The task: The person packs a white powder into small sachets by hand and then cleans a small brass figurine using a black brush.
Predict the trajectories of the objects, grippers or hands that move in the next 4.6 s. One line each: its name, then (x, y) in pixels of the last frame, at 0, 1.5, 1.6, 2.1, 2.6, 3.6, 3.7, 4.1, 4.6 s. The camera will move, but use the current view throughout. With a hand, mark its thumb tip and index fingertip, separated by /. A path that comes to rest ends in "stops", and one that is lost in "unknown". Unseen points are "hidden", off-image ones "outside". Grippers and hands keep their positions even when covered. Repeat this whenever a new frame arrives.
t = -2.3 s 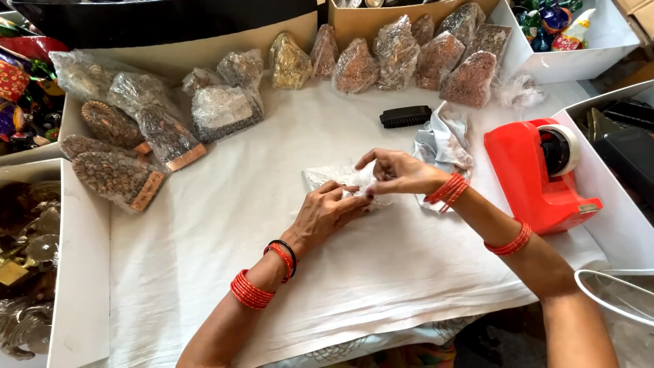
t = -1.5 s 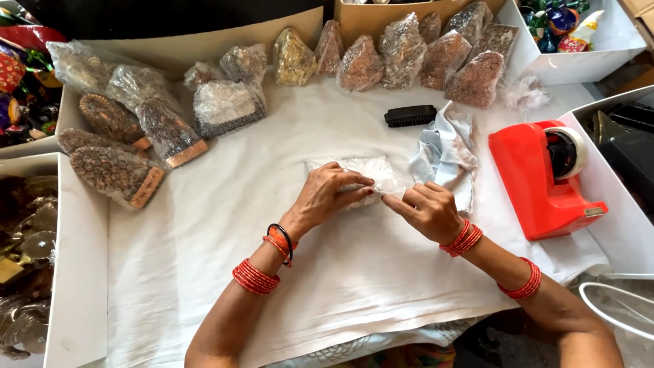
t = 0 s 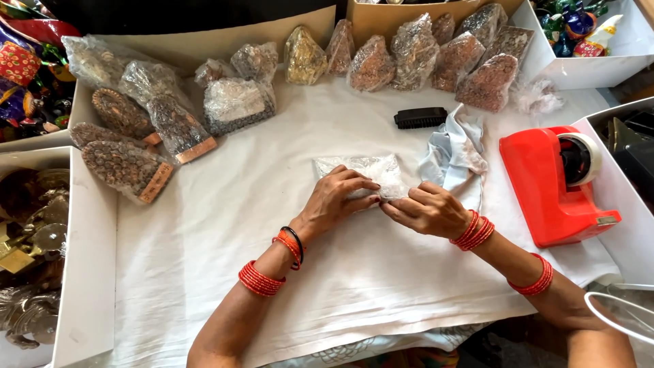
left hand: (376, 201)/(375, 188) (382, 202)/(378, 184) (382, 202)/(378, 185) (381, 203)/(379, 185) (375, 207)/(378, 186) (384, 209)/(379, 189) (384, 209)/(380, 189) (392, 210)/(377, 189) (377, 179)/(367, 184)
right hand: (397, 203)/(384, 203) (396, 188)/(395, 183) (393, 192)/(392, 187) (382, 201)/(382, 198) (375, 226)/(373, 199) (418, 181)/(413, 156) (418, 178)/(413, 155) (401, 188)/(405, 150) (397, 196)/(399, 160)

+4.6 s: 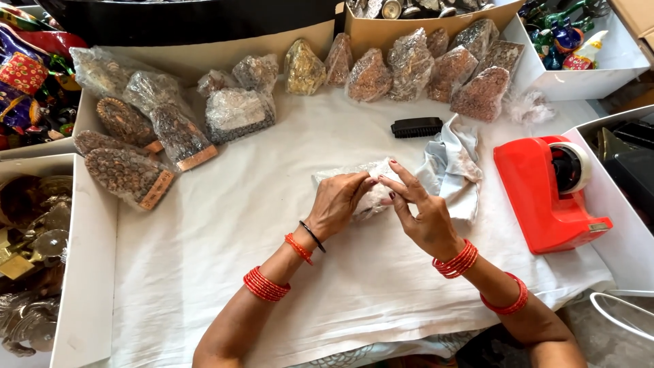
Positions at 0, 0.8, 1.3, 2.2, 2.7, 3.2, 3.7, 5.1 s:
left hand: (374, 181)/(364, 186) (362, 170)/(354, 189) (348, 164)/(346, 190) (341, 166)/(336, 190) (344, 163)/(342, 186) (340, 167)/(349, 180) (360, 179)/(347, 196) (349, 185)/(335, 163)
right hand: (393, 197)/(395, 161) (376, 217)/(376, 207) (369, 196)/(368, 170) (365, 184)/(365, 173) (373, 197)/(370, 170) (370, 195)/(368, 186) (372, 192)/(371, 181) (365, 188)/(366, 181)

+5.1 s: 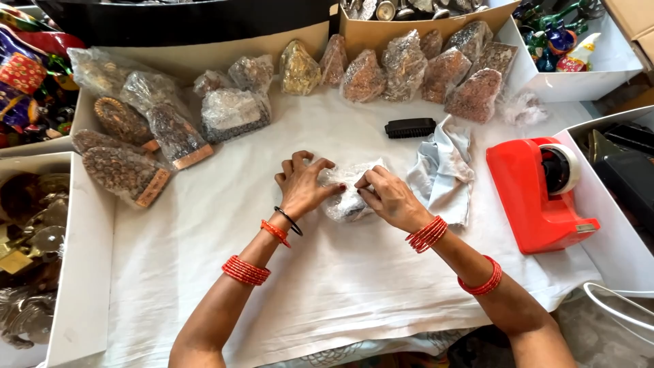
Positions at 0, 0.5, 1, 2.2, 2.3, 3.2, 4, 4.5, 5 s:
left hand: (345, 191)/(332, 169) (342, 217)/(349, 189) (358, 223)/(355, 188) (378, 214)/(371, 198) (377, 210)/(369, 195) (358, 182)/(352, 182) (345, 185)/(342, 180) (342, 181)/(340, 182) (349, 185)/(344, 186)
right hand: (361, 194)/(361, 186) (360, 192)/(361, 187) (412, 160)/(408, 138) (402, 183)/(397, 174) (395, 183)/(389, 165) (373, 192)/(373, 152) (352, 171)/(356, 172) (354, 188)/(355, 150) (362, 173)/(356, 167)

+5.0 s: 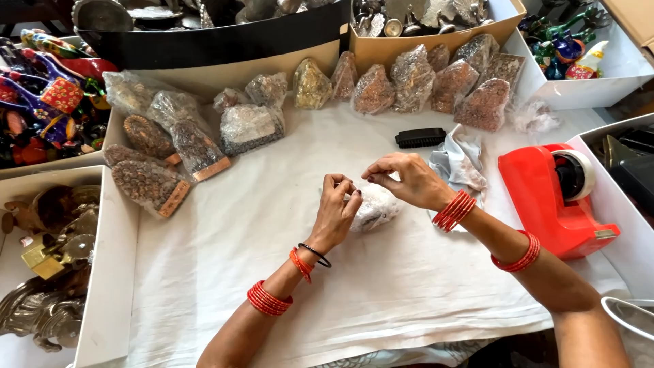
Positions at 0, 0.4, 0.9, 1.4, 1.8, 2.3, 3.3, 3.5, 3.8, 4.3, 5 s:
white bubble-wrapped figurine: (368, 204) (370, 206) (370, 209) (369, 210) (368, 213) (361, 208) (385, 200) stops
left hand: (359, 193)/(354, 194) (366, 190)/(359, 199) (367, 192)/(360, 204) (358, 195)/(351, 200) (355, 200)/(356, 186) (345, 190)/(317, 176) (385, 213)/(372, 178) (389, 214)/(383, 181) (392, 214)/(393, 197) (405, 221)/(400, 195) (395, 204)/(391, 194)
right hand: (371, 181)/(365, 176) (382, 187)/(372, 171) (379, 188)/(379, 175) (375, 195)/(379, 179) (373, 193)/(376, 185) (369, 189)/(372, 179) (425, 194)/(420, 174) (419, 223)/(417, 201) (404, 209)/(418, 188) (406, 201)/(419, 187) (502, 197)/(502, 192)

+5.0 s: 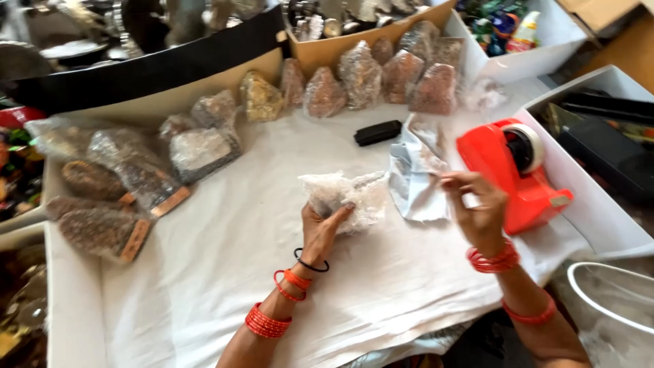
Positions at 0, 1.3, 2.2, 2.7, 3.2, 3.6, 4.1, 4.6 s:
white bubble-wrapped figurine: (343, 199) (347, 198) (342, 198) (310, 186) (298, 187) stops
strip of clear tape: hidden (564, 172) (531, 226) (435, 211) (306, 191) hidden hidden hidden
left hand: (351, 205)/(346, 195) (354, 203)/(347, 192) (350, 205)/(345, 194) (314, 193)/(307, 182) (309, 194)/(304, 182) (311, 193)/(307, 182) stops
right hand: (449, 181)/(448, 176) (593, 181)/(579, 188) (552, 213)/(547, 216) (384, 226)/(382, 218) (316, 200)/(319, 196) (312, 189)/(311, 184) (321, 185)/(307, 175) (309, 172)/(280, 159)

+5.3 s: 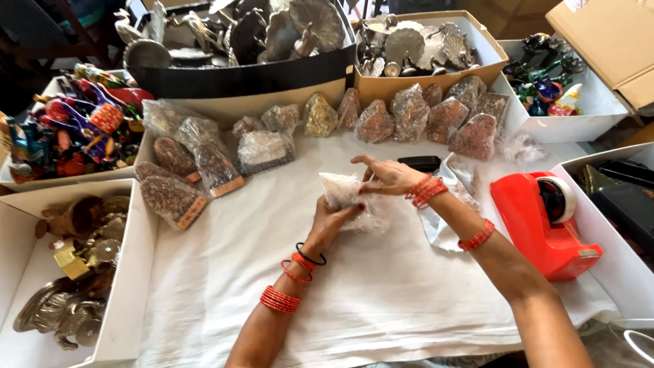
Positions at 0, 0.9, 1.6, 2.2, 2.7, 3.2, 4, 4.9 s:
left hand: (361, 208)/(360, 195) (357, 204)/(355, 194) (359, 201)/(358, 195) (355, 201)/(352, 193) (357, 200)/(355, 190) (356, 206)/(358, 192) (353, 205)/(357, 189) (341, 189)/(355, 188)
right hand: (360, 192)/(353, 161) (357, 189)/(366, 187) (391, 199)/(375, 181) (350, 220)/(349, 189) (361, 209)/(357, 184) (348, 235)/(352, 194) (357, 236)/(359, 201) (371, 235)/(380, 190)

